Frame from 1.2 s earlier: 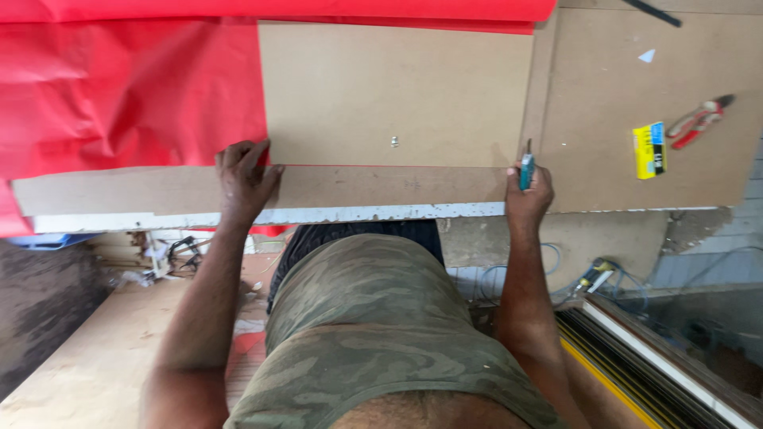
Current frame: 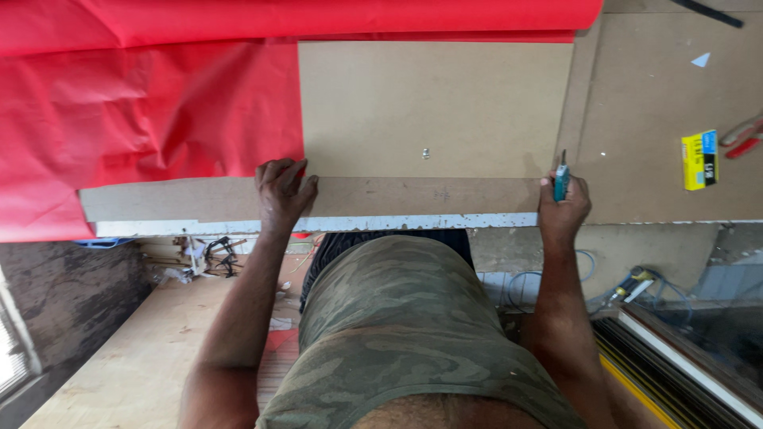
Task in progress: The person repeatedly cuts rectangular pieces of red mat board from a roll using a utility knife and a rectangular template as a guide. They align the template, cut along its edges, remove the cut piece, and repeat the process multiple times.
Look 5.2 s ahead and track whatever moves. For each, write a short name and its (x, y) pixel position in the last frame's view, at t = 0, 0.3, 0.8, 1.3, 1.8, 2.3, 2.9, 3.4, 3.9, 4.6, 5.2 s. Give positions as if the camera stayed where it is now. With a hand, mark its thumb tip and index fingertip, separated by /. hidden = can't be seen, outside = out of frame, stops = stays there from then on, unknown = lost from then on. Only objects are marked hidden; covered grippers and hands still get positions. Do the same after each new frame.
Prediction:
teal utility knife: (560, 185) (564, 186) (558, 187) (552, 189) (552, 188) (552, 189) (553, 187) (581, 107) (564, 84) (569, 215) (587, 176)
tan rectangular template board: (433, 110) (424, 112) (420, 111) (416, 112) stops
left hand: (313, 181)/(301, 162) (315, 183)/(305, 165) (311, 185)/(302, 168) (304, 187)/(295, 171) (302, 190)/(294, 172) (303, 190)/(292, 172) (298, 190)/(289, 173) (483, 164)/(502, 110) (487, 141)/(514, 98) (480, 143)/(515, 100) (491, 141)/(525, 99)
right hand: (545, 182)/(553, 176) (551, 183)/(560, 177) (546, 183)/(558, 175) (545, 187)/(555, 174) (544, 188)/(555, 172) (546, 186)/(556, 174) (544, 186)/(556, 172) (576, 106)/(594, 83) (559, 83)/(570, 57) (564, 205)/(573, 184) (581, 172)/(588, 150)

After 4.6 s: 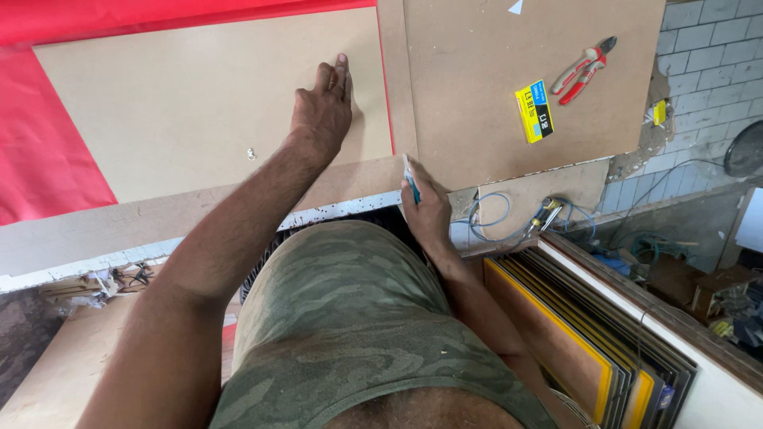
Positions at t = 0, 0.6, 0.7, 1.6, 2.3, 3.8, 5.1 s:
teal utility knife: (412, 188) (423, 145) (459, 120) (88, 1) (88, 28) (468, 57) hidden
left hand: (315, 125)/(339, 73) (324, 122)/(347, 71) (331, 123)/(350, 73) (170, 104)/(95, 61) (178, 108)/(108, 65) (212, 125)/(150, 84) (165, 102)/(194, 61)
right hand: (406, 179)/(411, 156) (415, 143)/(421, 117) (445, 111)/(461, 94) (92, 18)/outside (87, 36)/(51, 26) (458, 57)/(465, 19) (96, 155)/(108, 128)

